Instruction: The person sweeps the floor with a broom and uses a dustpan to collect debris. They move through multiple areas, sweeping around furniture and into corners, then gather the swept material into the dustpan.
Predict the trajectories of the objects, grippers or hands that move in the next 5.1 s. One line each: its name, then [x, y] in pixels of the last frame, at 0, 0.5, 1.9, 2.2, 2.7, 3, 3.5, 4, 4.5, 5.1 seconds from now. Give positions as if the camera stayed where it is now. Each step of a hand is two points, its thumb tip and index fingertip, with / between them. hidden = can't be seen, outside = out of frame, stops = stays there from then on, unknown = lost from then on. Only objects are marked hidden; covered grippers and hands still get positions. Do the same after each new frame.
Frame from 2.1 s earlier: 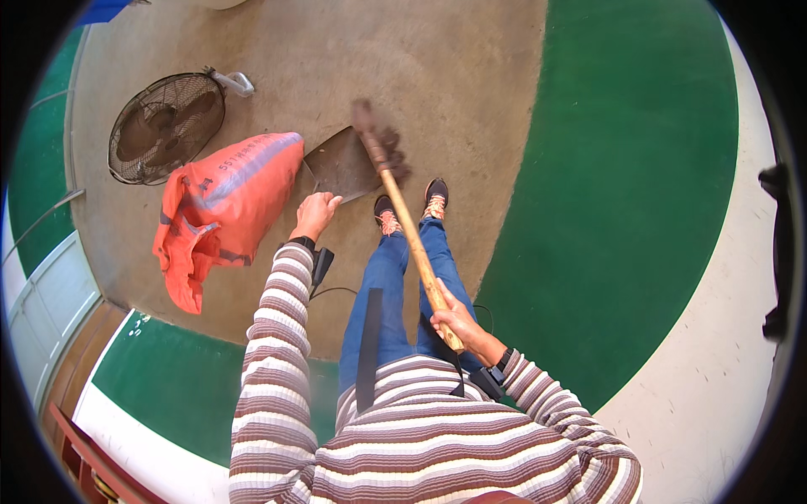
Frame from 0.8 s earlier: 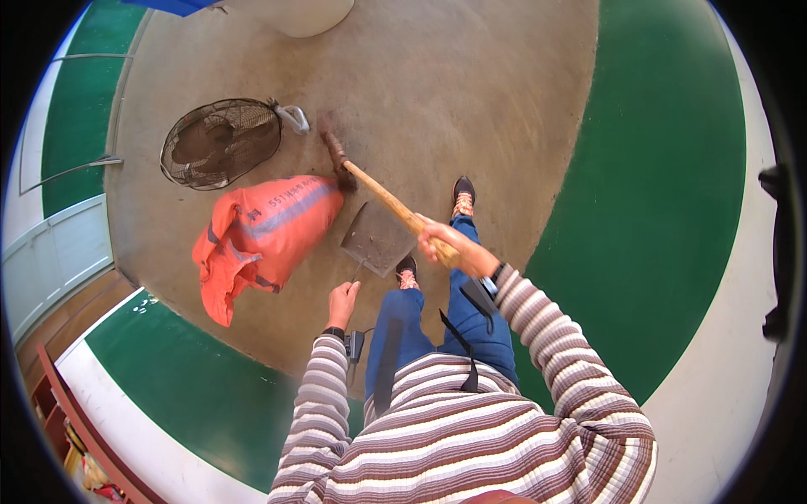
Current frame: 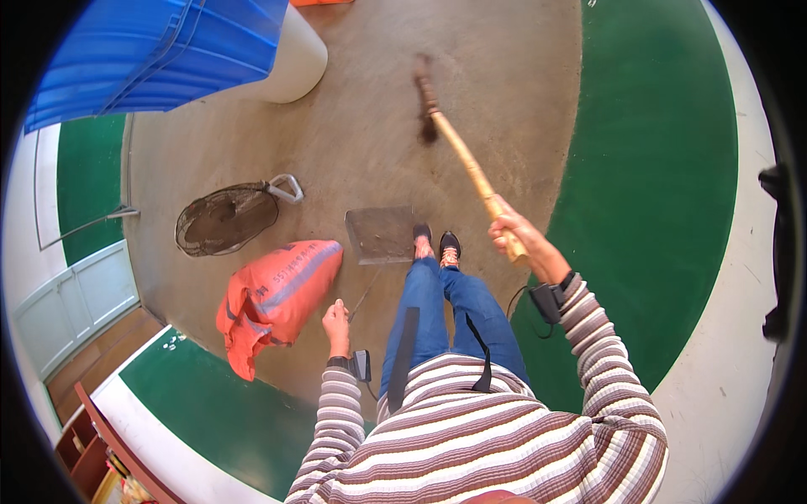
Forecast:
wooden-handled broom: [453, 139] [391, 89] [581, 15] [578, 18] [579, 78] [586, 86] [575, 117] [486, 79] [490, 57] [517, 34]
long-handled metal dustpan: [380, 236] [374, 175] [482, 56] [492, 58] [499, 46] [507, 31] [492, 15] [473, 6] [472, 5] outside
left hand: [339, 300]/[345, 314] [339, 228]/[344, 244] [432, 76]/[423, 89] [441, 67]/[430, 79] [443, 29]/[429, 36] [453, 11]/[436, 14] outside outside [445, 0]/outside outside
right hand: [496, 225]/[492, 197] [459, 119]/[445, 121] [611, 63]/[608, 56] [579, 57]/[585, 51] [606, 163]/[602, 144] [576, 148]/[585, 139] [536, 139]/[551, 158] [418, 117]/[449, 129] [426, 56]/[440, 82] [481, 56]/[478, 56]

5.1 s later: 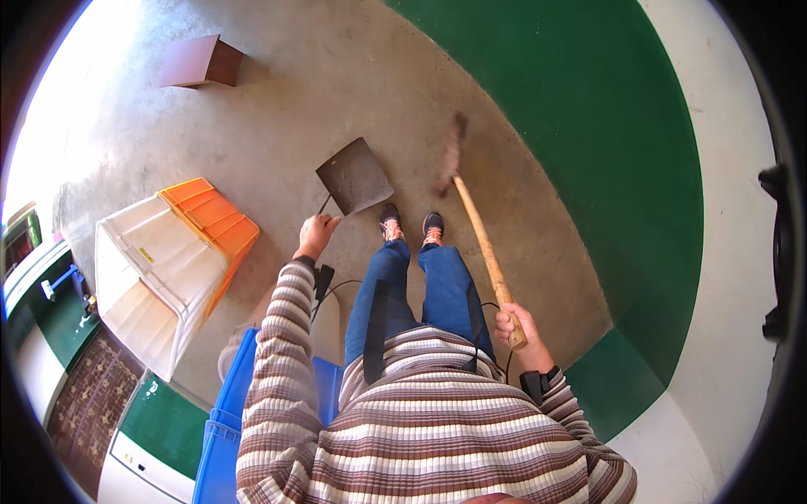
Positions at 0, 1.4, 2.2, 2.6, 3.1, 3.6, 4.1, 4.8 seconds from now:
wooden-handled broom: [470, 209] outside outside outside outside outside outside outside
long-handled metal dustpan: [354, 178] [285, 87] [260, 55] [253, 35] outside outside outside outside
left hand: [338, 219]/[330, 225] [249, 150]/[255, 166] [248, 98]/[250, 114] [243, 65]/[245, 81] [225, 17]/[230, 28] outside outside outside
right hand: [506, 304]/[500, 299] [439, 35]/[431, 42] outside outside outside outside outside outside

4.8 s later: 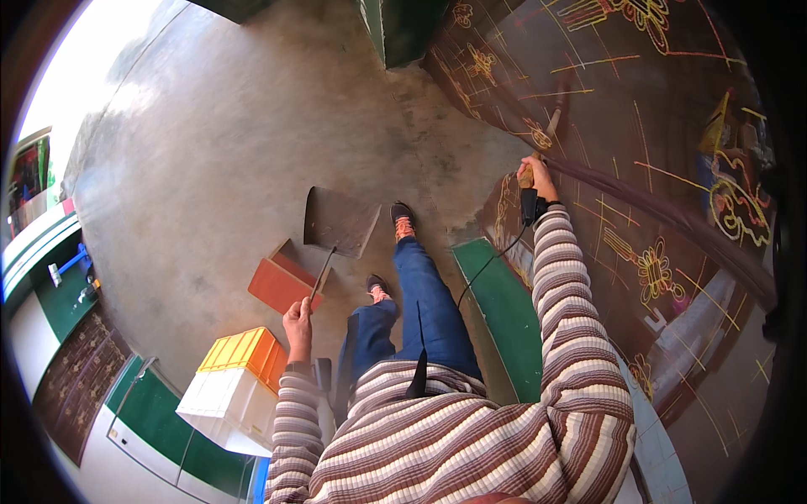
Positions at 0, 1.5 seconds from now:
wooden-handled broom: [551, 129] [286, 194]
long-handled metal dustpan: [340, 223] [232, 214]
left hand: [307, 299]/[309, 314] [213, 260]/[216, 270]
right hand: [524, 160]/[522, 165] [270, 243]/[270, 250]

